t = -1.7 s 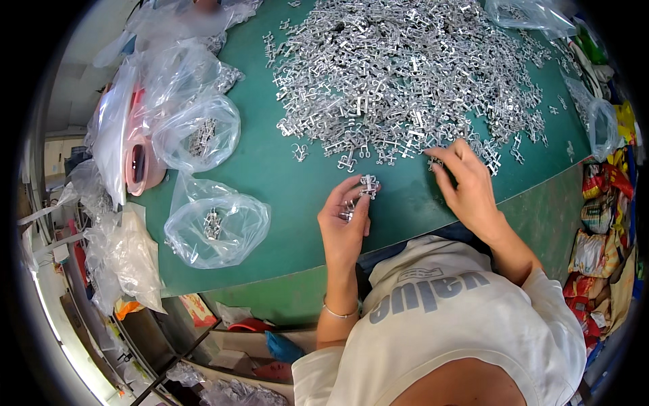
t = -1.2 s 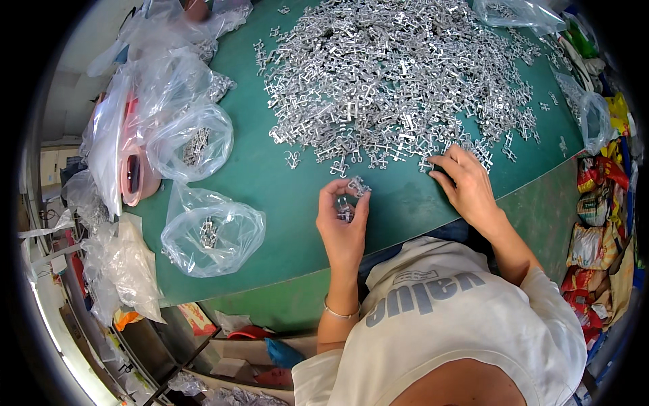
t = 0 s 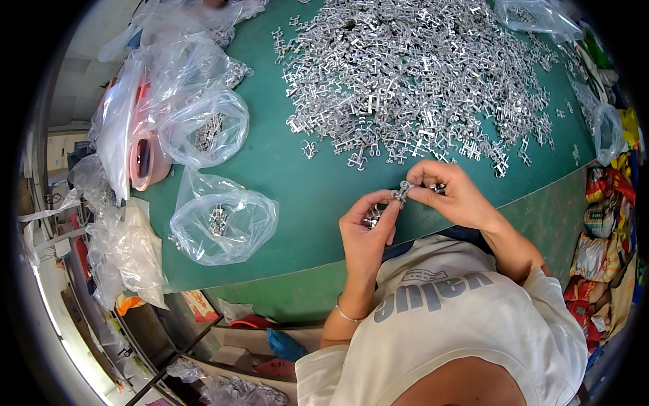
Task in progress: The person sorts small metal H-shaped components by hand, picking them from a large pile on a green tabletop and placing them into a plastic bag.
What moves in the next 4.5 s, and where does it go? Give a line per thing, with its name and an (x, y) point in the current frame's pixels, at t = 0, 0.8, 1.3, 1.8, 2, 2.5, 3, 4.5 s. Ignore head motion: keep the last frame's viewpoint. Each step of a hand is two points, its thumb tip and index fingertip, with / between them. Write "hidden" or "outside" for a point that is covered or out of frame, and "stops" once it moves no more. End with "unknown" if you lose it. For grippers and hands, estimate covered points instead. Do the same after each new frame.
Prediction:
handful of metal H-shaped clips: (371, 217) (369, 219) (372, 223) (374, 221) (354, 212) (360, 220) (360, 215) hidden
silver H-shaped clip: (400, 194) (399, 197) (381, 188) (382, 182) (380, 165) (380, 165) hidden hidden
silver H-shaped clip: (405, 189) (410, 193) (404, 183) (392, 204) (393, 176) (381, 182) stops
left hand: (396, 203)/(395, 195) (389, 203)/(394, 197) (369, 193)/(384, 193) (371, 188)/(384, 183) (367, 192)/(370, 180) (349, 199)/(363, 179) (321, 198)/(354, 167) (350, 210)/(358, 196)
right hand: (411, 193)/(411, 188) (418, 195)/(415, 193) (418, 184)/(411, 181) (419, 201)/(408, 193) (423, 186)/(407, 175) (410, 186)/(413, 169) (422, 180)/(416, 166) (416, 183)/(420, 173)

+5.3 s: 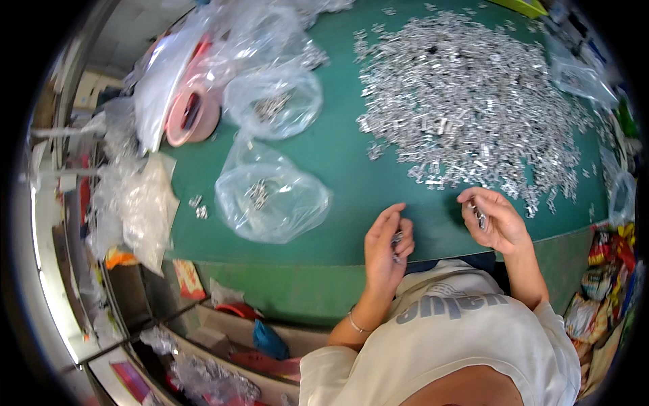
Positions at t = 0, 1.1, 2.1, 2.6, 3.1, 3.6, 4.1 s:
handful of metal H-shaped clips: (396, 244) (396, 241) (441, 228) (453, 228) (448, 233) (446, 232) (312, 228)
small bunch of metal clips: (479, 216) (615, 229) hidden hidden hidden hidden hidden
left hand: (394, 214)/(403, 205) (396, 198)/(399, 213) (445, 200)/(449, 191) (455, 200)/(465, 196) (433, 201)/(458, 191) (439, 207)/(454, 185) (287, 218)/(287, 193)
right hand: (476, 198)/(455, 202) (622, 235)/(623, 229) (608, 144)/(603, 139) (523, 200)/(530, 193) (517, 197)/(524, 187) (489, 212)/(497, 195) (493, 207)/(496, 191)

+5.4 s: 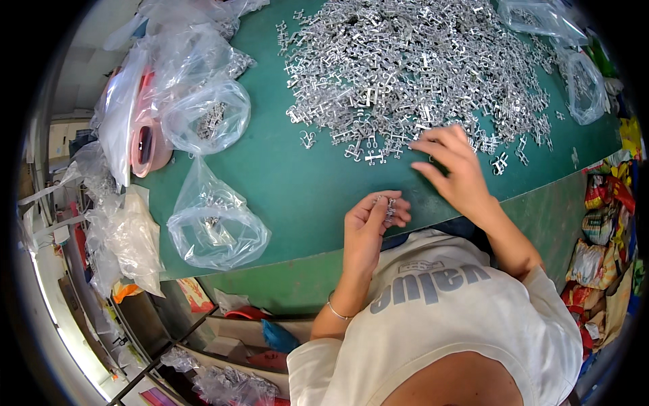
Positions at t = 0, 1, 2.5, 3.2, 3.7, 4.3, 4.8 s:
handful of metal H-shaped clips: (390, 208) (393, 205) (379, 210) (364, 227) (355, 226) (400, 216) (399, 204)
left hand: (385, 199)/(396, 188) (384, 195)/(392, 179) (369, 191)/(380, 177) (360, 208)/(362, 187) (349, 213)/(355, 191) (397, 183)/(409, 179) (431, 185)/(432, 168)
right hand: (420, 165)/(418, 148) (414, 201)/(411, 187) (393, 191)/(392, 183) (370, 157)/(370, 145) (416, 156)/(421, 139) (425, 202)/(427, 175) (478, 155)/(487, 133)

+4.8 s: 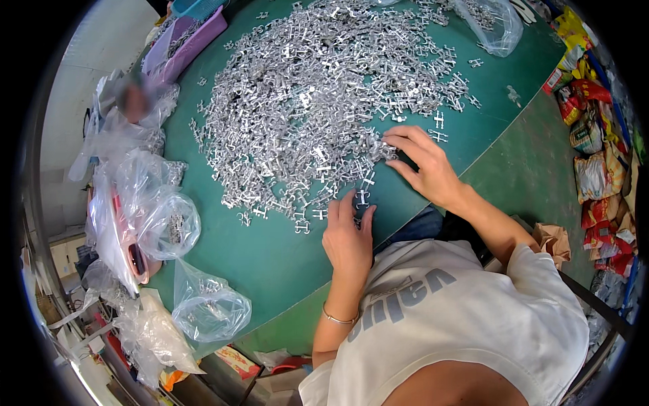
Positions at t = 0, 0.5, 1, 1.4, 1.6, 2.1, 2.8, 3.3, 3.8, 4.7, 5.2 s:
silver H-shaped clip: (362, 198) (333, 199) (341, 202) (346, 203) (345, 203) (351, 204) (359, 205) (362, 207) stops
tangled silver clips: (383, 151) (375, 102) (379, 122) (400, 123) (399, 124) (395, 141) hidden hidden hidden hidden hidden
silver H-shaped clip: hidden hidden hidden hidden hidden hidden (397, 166) (406, 140) (394, 164) (385, 190) (382, 190)
left hand: (364, 209)/(355, 195) (325, 205)/(338, 200) (331, 207)/(343, 203) (338, 210)/(347, 204) (338, 211)/(345, 204) (342, 211)/(351, 204) (350, 213)/(358, 206) (354, 213)/(362, 207) (356, 213)/(364, 207) stops
right hand: (392, 161)/(389, 136) (383, 110)/(377, 96) (391, 110)/(384, 104) (406, 116)/(401, 112) (407, 118)/(403, 113) (402, 130)/(396, 127) (405, 176)/(410, 162) (410, 152)/(415, 140) (402, 169)/(395, 156) (393, 182)/(387, 184) (393, 178)/(388, 185)

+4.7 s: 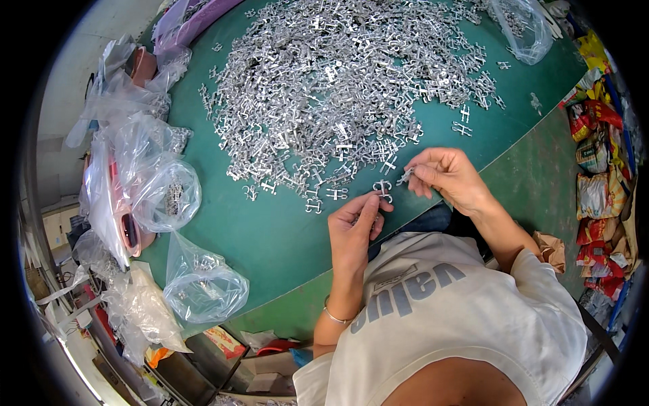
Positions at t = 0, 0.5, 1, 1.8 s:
silver H-shaped clip: (382, 191) (382, 193) (384, 192) (376, 216)
silver H-shaped clip: (406, 177) (403, 177) (402, 169) (364, 196)
left hand: (373, 197)/(384, 194) (372, 198)/(383, 196) (374, 198)/(385, 196) (368, 223)/(376, 220)
right hand: (416, 170)/(408, 170) (416, 165)/(409, 172) (420, 179)/(417, 166) (376, 206)/(375, 202)

